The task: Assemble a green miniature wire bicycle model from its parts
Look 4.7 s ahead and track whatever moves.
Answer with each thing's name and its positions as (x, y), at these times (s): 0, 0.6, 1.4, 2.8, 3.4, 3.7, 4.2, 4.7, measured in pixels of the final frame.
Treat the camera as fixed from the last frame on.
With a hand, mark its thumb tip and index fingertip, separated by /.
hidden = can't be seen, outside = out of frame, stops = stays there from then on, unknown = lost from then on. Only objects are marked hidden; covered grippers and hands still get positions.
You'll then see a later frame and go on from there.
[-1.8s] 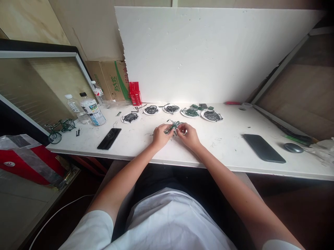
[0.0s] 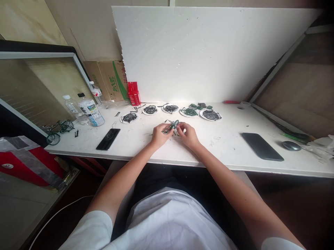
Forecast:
green miniature wire bicycle model: (172, 127) (176, 130) (177, 130) (175, 131) stops
left hand: (173, 129)/(173, 127) (171, 130)/(178, 127) (175, 137)/(182, 124) (176, 126)/(175, 126) stops
right hand: (177, 126)/(177, 129) (185, 120)/(181, 129) (181, 122)/(180, 125) (177, 127)/(177, 125) stops

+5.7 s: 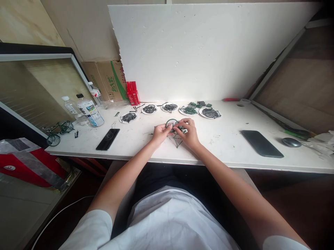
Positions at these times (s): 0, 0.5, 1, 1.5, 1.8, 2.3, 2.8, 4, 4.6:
right hand: (175, 128)/(174, 127) (175, 128)/(175, 127) (175, 127)/(175, 127) (182, 119)/(179, 123) (176, 125)/(175, 124) (175, 127)/(175, 130) (174, 128)/(176, 132) (174, 126)/(175, 128) (175, 125)/(176, 129)

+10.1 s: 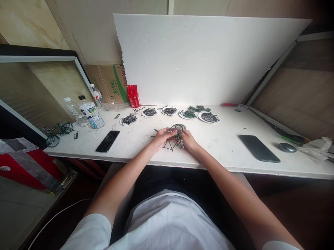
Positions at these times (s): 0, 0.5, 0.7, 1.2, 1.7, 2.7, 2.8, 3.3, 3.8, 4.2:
left hand: (177, 132)/(178, 130) (176, 131)/(177, 130) (177, 133)/(177, 130) (176, 131)/(177, 129) (178, 133)/(178, 130) (179, 136)/(177, 131) (179, 135)/(177, 131) (179, 134)/(177, 131) (179, 136)/(177, 132) (180, 139)/(179, 136)

